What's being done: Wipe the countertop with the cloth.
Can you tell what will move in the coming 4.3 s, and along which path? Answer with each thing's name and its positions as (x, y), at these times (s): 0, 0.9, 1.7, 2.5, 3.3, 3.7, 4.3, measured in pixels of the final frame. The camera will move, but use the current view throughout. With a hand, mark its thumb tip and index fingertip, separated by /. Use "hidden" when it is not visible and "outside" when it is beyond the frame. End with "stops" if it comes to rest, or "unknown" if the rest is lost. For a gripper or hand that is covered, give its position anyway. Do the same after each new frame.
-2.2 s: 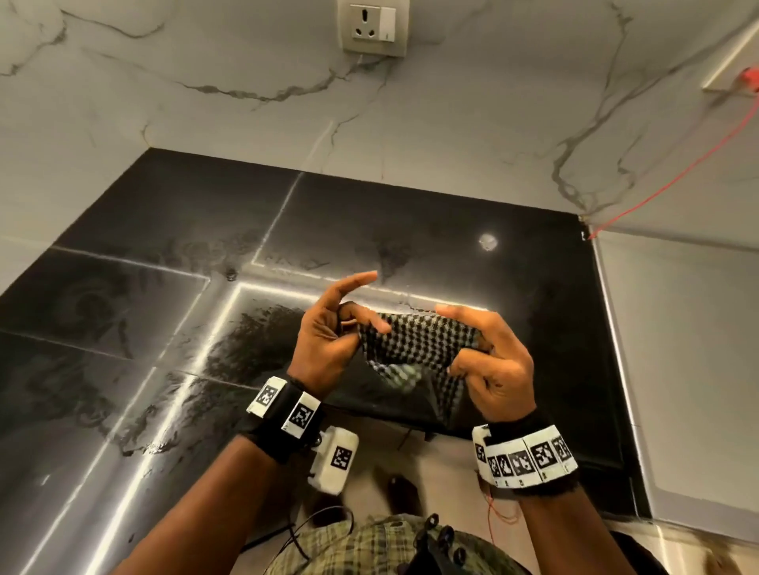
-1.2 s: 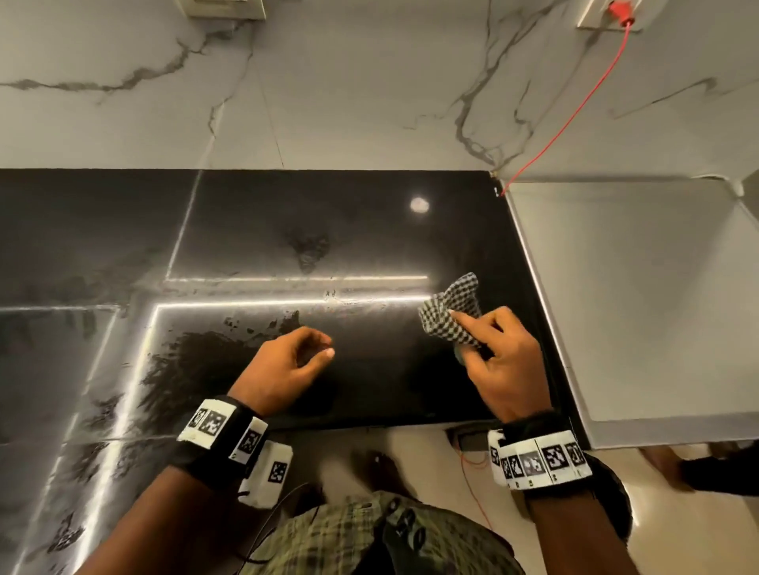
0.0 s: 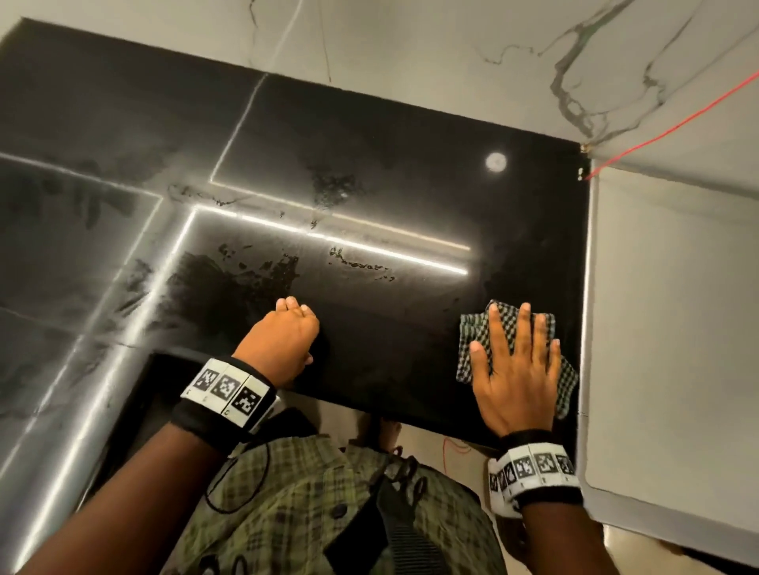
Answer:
green checkered cloth: (512, 350) (519, 332) (521, 245) (473, 352) (452, 209) (421, 274) (379, 289)
left hand: (304, 351)/(301, 301) (311, 350)/(305, 306) (310, 349)/(307, 297) (303, 349)/(306, 300) (242, 322)/(249, 263) stops
right hand: (479, 348)/(499, 311) (485, 326)/(502, 290) (488, 242)/(504, 214) (437, 348)/(456, 310) (420, 203)/(440, 180) (386, 268)/(407, 237) (346, 282)/(367, 250)

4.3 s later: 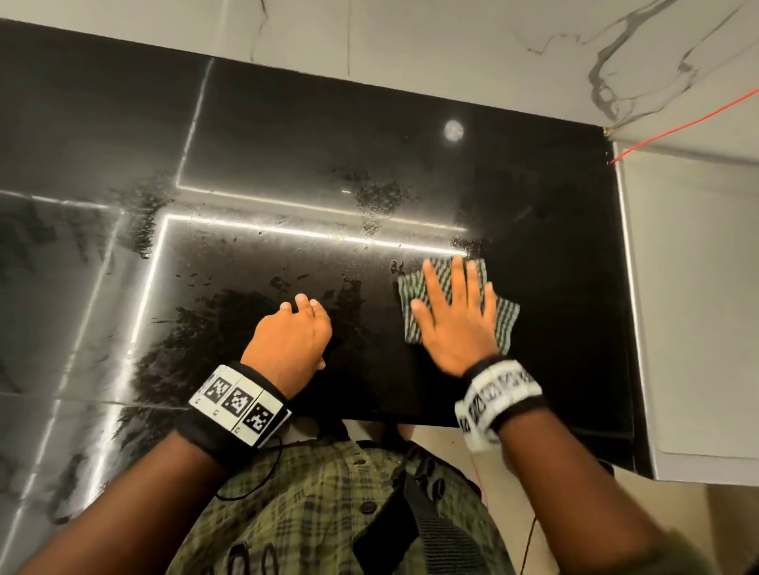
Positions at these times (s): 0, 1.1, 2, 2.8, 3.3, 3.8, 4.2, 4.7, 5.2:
green checkered cloth: (454, 305) (403, 357) (368, 192) (267, 345) (309, 168) (219, 346) (253, 174) (151, 415) (165, 283)
left hand: (317, 357)/(312, 295) (309, 361)/(310, 301) (215, 396)/(189, 340) (216, 395)/(187, 337) (215, 396)/(185, 336) (182, 422)/(149, 372) (125, 473)/(32, 465) (116, 474)/(21, 464) (103, 490)/(25, 466)
right hand: (419, 302)/(432, 265) (374, 366)/(381, 314) (345, 209)/(358, 176) (267, 379)/(244, 336) (297, 193)/(298, 160) (214, 385)/(199, 340) (244, 196)/(239, 163) (160, 449)/(115, 416) (165, 307)/(147, 267)

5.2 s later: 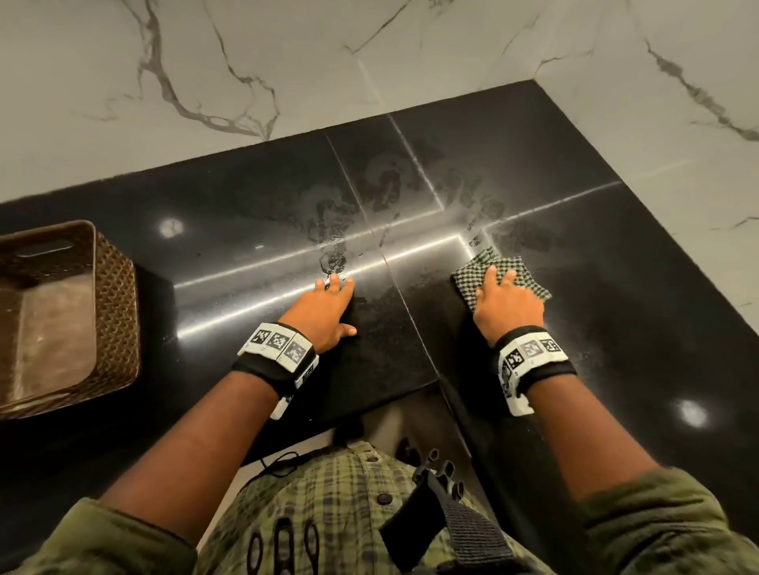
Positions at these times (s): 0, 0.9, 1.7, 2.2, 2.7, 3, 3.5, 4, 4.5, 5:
green checkered cloth: (497, 282) (277, 371) (328, 325) (425, 272) (333, 283) (312, 283) (352, 245) (350, 222) (307, 222) (363, 200)
left hand: (353, 327)/(349, 277) (234, 329)/(250, 299) (250, 337)/(248, 306) (251, 339)/(247, 298) (254, 339)/(248, 310) (253, 340)/(246, 299) (239, 322)/(241, 293) (241, 300)/(223, 247) (237, 300)/(224, 247) (238, 277)/(232, 214)
right hand: (483, 292)/(497, 266) (257, 396)/(259, 341) (309, 335)/(314, 295) (414, 271)/(418, 240) (321, 294)/(311, 258) (303, 296)/(296, 261) (337, 252)/(337, 222) (335, 227)/(337, 202) (293, 230)/(291, 198) (353, 199)/(356, 172)

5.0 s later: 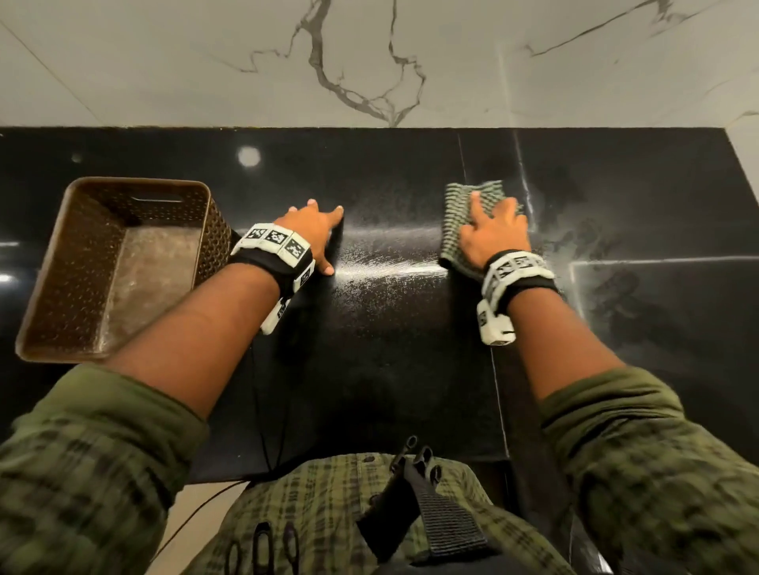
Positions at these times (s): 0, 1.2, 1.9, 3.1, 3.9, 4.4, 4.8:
green checkered cloth: (478, 226) (571, 190) (615, 336) (604, 201) (675, 280) (670, 465) (390, 385)
left hand: (328, 277)/(338, 205) (328, 276)/(341, 203) (410, 310)/(417, 249) (433, 316)/(453, 250) (435, 319)/(454, 250) (443, 324)/(460, 269) (373, 337)/(390, 312)
right hand: (469, 224)/(480, 193) (559, 199)/(565, 171) (595, 341)/(609, 309) (613, 200)/(640, 187) (633, 284)/(650, 267) (625, 445)/(635, 466) (371, 411)/(378, 420)

